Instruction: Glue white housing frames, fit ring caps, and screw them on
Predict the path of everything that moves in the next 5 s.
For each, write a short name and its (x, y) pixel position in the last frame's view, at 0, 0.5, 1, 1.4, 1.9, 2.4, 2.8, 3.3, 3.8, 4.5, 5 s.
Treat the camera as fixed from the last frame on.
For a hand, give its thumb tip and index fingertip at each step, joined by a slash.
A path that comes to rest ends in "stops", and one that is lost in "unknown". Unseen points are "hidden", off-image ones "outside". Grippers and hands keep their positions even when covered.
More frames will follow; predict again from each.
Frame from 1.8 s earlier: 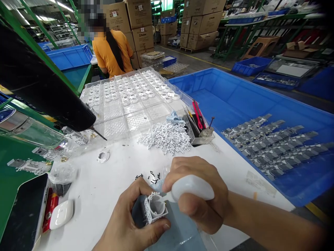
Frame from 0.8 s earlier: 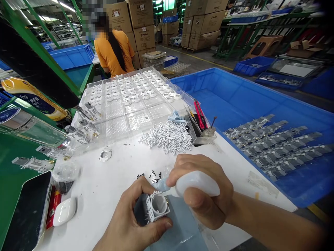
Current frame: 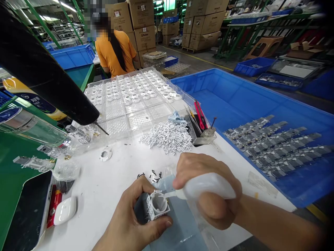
white glue bottle: (206, 188) (271, 113) (212, 118) stops
thin metal rod: (213, 124) (213, 124) (213, 124) (216, 121) (183, 205) (174, 201) (203, 186) (223, 122) (267, 134) (176, 193) (236, 163)
left hand: (170, 218)/(154, 202) (168, 217)/(154, 208) (166, 215)/(155, 209) (166, 217)/(154, 209) (169, 223)/(154, 207) (170, 224)/(155, 208) (169, 223)/(155, 209) (168, 220)/(155, 209) (170, 224)/(155, 210) stops
right hand: (200, 211)/(175, 189) (270, 116)/(271, 97) (214, 117)/(212, 113) (220, 116)/(217, 119) (197, 201)/(188, 200) (179, 202)/(170, 200) (225, 178)/(221, 175) (227, 116)/(223, 120) (257, 132)/(249, 134) (187, 194)/(177, 192) (250, 151)/(248, 157)

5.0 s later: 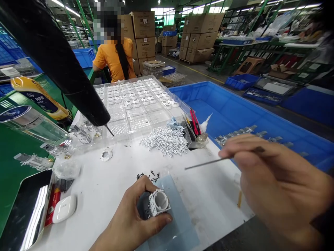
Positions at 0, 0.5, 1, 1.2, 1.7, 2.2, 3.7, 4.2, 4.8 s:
white plastic housing frame: (158, 203) (158, 204) (160, 220) (159, 219) (158, 216) (142, 195) (161, 195) (141, 182) (142, 199)
thin metal rod: (222, 160) (211, 129) (205, 133) (205, 133) (205, 133) (205, 133) (205, 133) (205, 133) hidden
white ring cap: (106, 155) (106, 155) (106, 155) (105, 155) (170, 169) (185, 180) (173, 194) (150, 171) (146, 187)
left hand: (168, 215)/(155, 202) (168, 216)/(156, 204) outside/(159, 211) outside/(159, 210) (173, 247)/(159, 210) (159, 199)/(142, 189) (153, 202)/(159, 194) (147, 187)/(131, 161) (148, 202)/(148, 172)
right hand: (231, 150)/(229, 153) (218, 124)/(217, 122) (114, 160)/(111, 158) (105, 161)/(104, 157) (169, 166)/(171, 173) (188, 177)/(183, 172) (175, 209)/(167, 183) (168, 172)/(161, 152) (147, 127)/(143, 112)

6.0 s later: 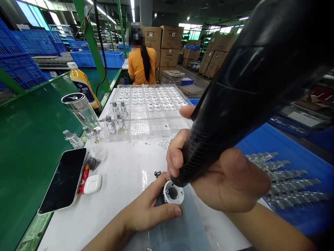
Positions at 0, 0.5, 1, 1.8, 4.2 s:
black electric screwdriver: (245, 91) (247, 95) (239, 104) (232, 106) hidden
left hand: (183, 211)/(183, 174) (182, 211)/(183, 176) (180, 209)/(183, 175) (179, 210)/(183, 178) (193, 221)/(173, 188)

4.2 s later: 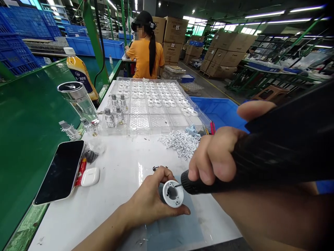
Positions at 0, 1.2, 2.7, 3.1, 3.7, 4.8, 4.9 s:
white plastic housing frame: (170, 195) (172, 195) (172, 196) (149, 172) (159, 183) (171, 193) (171, 194)
white ring cap: (173, 194) (175, 195) (174, 195) (151, 166) (163, 181) (176, 192) (176, 193)
black electric screwdriver: hidden (263, 148) hidden (275, 127) (255, 128) (295, 147) hidden
left hand: (191, 215)/(173, 183) (188, 212)/(178, 198) (185, 209)/(173, 203) (165, 172)/(160, 166) (172, 186)/(169, 177) (187, 212)/(177, 185) (188, 213)/(176, 186)

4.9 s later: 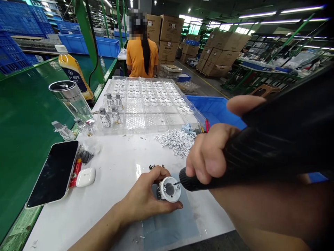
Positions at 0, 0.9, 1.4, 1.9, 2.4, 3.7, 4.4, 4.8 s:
white plastic housing frame: (165, 191) (165, 190) (165, 191) (165, 191) (157, 176) (151, 178) (142, 167) (149, 160)
white ring cap: (171, 190) (170, 189) (169, 190) (168, 190) (163, 172) (156, 176) (144, 160) (151, 154)
black electric screwdriver: (274, 143) (265, 141) (264, 140) hidden hidden (208, 132) (193, 129) (190, 62)
left hand: (182, 209)/(171, 183) (180, 208)/(169, 183) (179, 206)/(171, 199) (179, 206)/(170, 199) (170, 184)/(165, 174) (163, 178)/(159, 174) (160, 166)/(156, 164) (154, 160)/(156, 156)

